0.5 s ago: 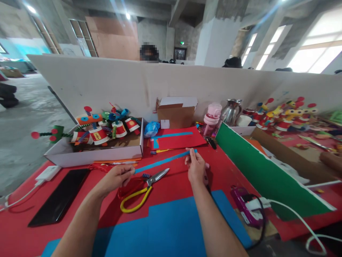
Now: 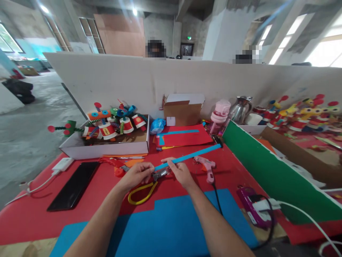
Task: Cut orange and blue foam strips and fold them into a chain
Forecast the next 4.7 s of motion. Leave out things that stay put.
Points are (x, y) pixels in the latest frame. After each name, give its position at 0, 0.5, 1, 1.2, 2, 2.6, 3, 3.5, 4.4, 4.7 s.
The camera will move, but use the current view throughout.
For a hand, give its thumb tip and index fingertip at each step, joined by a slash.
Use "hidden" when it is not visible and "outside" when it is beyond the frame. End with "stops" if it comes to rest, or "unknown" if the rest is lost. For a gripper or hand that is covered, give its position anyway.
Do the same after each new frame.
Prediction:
long folded blue foam strip: (187, 157) (185, 150) (189, 153) stops
right hand: (168, 159)/(163, 162) (179, 154)/(176, 159) (191, 152)/(180, 155) (192, 151)/(181, 155) (192, 151)/(180, 156) (191, 152)/(180, 156) (191, 151)/(179, 155) (192, 151)/(180, 156) (191, 152)/(181, 155) (189, 152)/(182, 155)

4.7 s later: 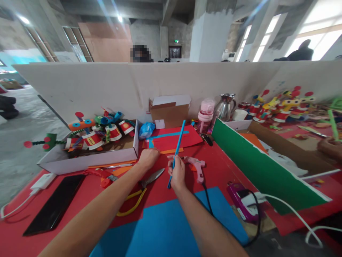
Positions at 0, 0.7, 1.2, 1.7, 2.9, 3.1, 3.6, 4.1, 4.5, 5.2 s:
long folded blue foam strip: (177, 154) (174, 154) (173, 155) (172, 155) (173, 154) (172, 154) (172, 155) (172, 159) (172, 158) (168, 158)
shorter flat blue foam strip: (170, 134) (170, 134) (170, 134) (170, 134) (170, 134) (170, 134) (170, 134) (170, 134) (172, 132) (137, 172)
yellow-handled scissors: (142, 188) (142, 188) (142, 188) (142, 188) (142, 188) (141, 184) (136, 167) (125, 171) stops
small red and blue folded chain piece: (147, 166) (147, 166) (147, 166) (147, 166) (145, 154) stops
left hand: (157, 154)/(157, 156) (165, 148)/(163, 149) (145, 172)/(144, 174) (144, 170)/(148, 172) (143, 182)/(145, 178) (142, 186)/(149, 177) (139, 163)/(144, 161) (162, 139)/(161, 136) (159, 134)/(160, 135) (139, 171)/(135, 172)
right hand: (176, 154)/(170, 157) (173, 155)/(167, 159) (172, 155)/(166, 159) (171, 156)/(166, 159) (171, 154)/(166, 159) (171, 155)/(165, 159) (170, 155)/(165, 159) (170, 155)/(167, 160) (170, 156)/(167, 159) (165, 158)/(164, 160)

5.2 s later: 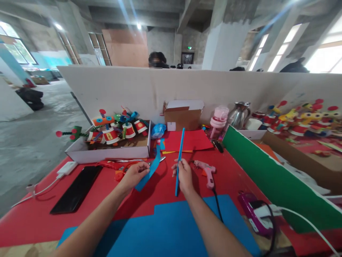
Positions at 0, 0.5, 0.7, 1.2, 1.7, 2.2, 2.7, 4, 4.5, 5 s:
long folded blue foam strip: (180, 161) (176, 163) (178, 162) (182, 163) (186, 161) (185, 162) (170, 168) (172, 167) (173, 164) (184, 161)
shorter flat blue foam strip: (151, 170) (147, 172) (147, 172) (159, 150) (176, 137) (178, 147) (160, 154) stops
red foam strip: hidden hidden hidden hidden hidden hidden (153, 149) (167, 168) (167, 167) (182, 159)
left hand: (153, 169)/(148, 170) (152, 173)/(152, 173) (150, 173)/(151, 173) (162, 151)/(161, 148) (179, 135)/(178, 133) (168, 141)/(170, 143) (150, 158)/(147, 156) (164, 187)/(157, 189) (164, 184)/(158, 188) (155, 175)/(155, 177)
right hand: (177, 160)/(176, 162) (175, 161)/(176, 167) (177, 159)/(177, 165) (181, 156)/(177, 161) (186, 157)/(181, 161) (185, 157)/(181, 161) (166, 164)/(165, 166) (169, 162)/(167, 162) (168, 162)/(166, 163) (184, 157)/(182, 165)

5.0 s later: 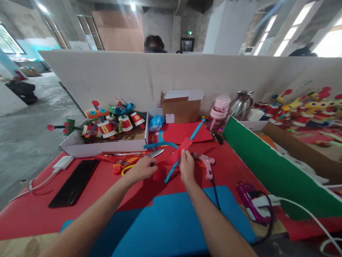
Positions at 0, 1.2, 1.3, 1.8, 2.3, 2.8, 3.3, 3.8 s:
long folded blue foam strip: (183, 153) (181, 153) (181, 153) (182, 153) (178, 154) (173, 156) stops
shorter flat blue foam strip: (160, 144) (157, 115) (157, 116) (160, 116) hidden hidden hidden hidden
red foam strip: (181, 151) (154, 107) (155, 111) (162, 114) hidden hidden hidden hidden
red foam sheet: (186, 133) (186, 133) (186, 133) (186, 133) (186, 133) (187, 133) (184, 123) (186, 131)
left hand: (154, 167)/(153, 169) (155, 121)/(155, 119) (156, 123)/(155, 121) (155, 128)/(160, 126) (171, 142)/(174, 135) (168, 134)/(169, 135) (164, 125)/(165, 126) (168, 133)/(167, 135)
right hand: (183, 149)/(181, 157) (181, 149)/(175, 154) (181, 149)/(175, 153) (182, 148)/(177, 153) (178, 150)/(173, 154) (173, 153)/(167, 157) stops

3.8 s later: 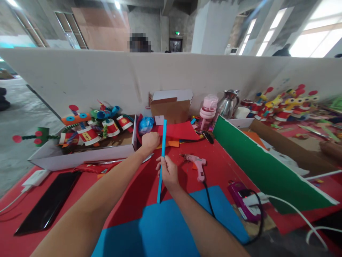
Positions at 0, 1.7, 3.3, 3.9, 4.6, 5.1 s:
long folded blue foam strip: (162, 160) (169, 159) (188, 139) (181, 137) (169, 141) (175, 135)
wide orange foam strip: (172, 143) hidden hidden (121, 206) stops
red foam sheet: (176, 132) (180, 137) (165, 139) stops
left hand: (157, 135)/(156, 138) (152, 130)/(151, 129) unknown
right hand: (162, 157)/(157, 161) (169, 152)/(165, 157) (183, 138)/(181, 140) (177, 139)/(177, 142) (166, 142)/(165, 146) (180, 136)/(176, 137)

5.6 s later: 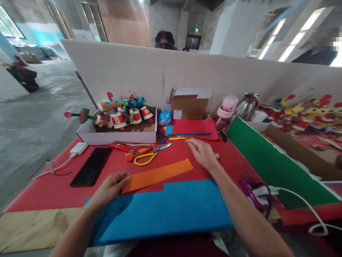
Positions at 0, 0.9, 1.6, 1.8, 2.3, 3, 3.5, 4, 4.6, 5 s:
wide orange foam strip: (158, 175) (159, 171) (158, 171) (159, 171) (159, 174) (161, 177) (163, 181) (162, 178) stops
left hand: (134, 177)/(129, 182) (141, 179)/(146, 179) (142, 183)/(146, 182) (142, 184)/(146, 182) (141, 183)/(146, 180) (143, 182)/(146, 183) (145, 186)/(148, 186) (139, 176)/(137, 182) stops
right hand: (190, 143)/(184, 140) (168, 173)/(163, 170) (168, 174)/(166, 177) (167, 188)/(164, 190) (166, 229)/(162, 232) (176, 155)/(176, 147) (170, 184)/(166, 181) (180, 175)/(182, 179) (181, 174)/(184, 177) (182, 174)/(184, 177)

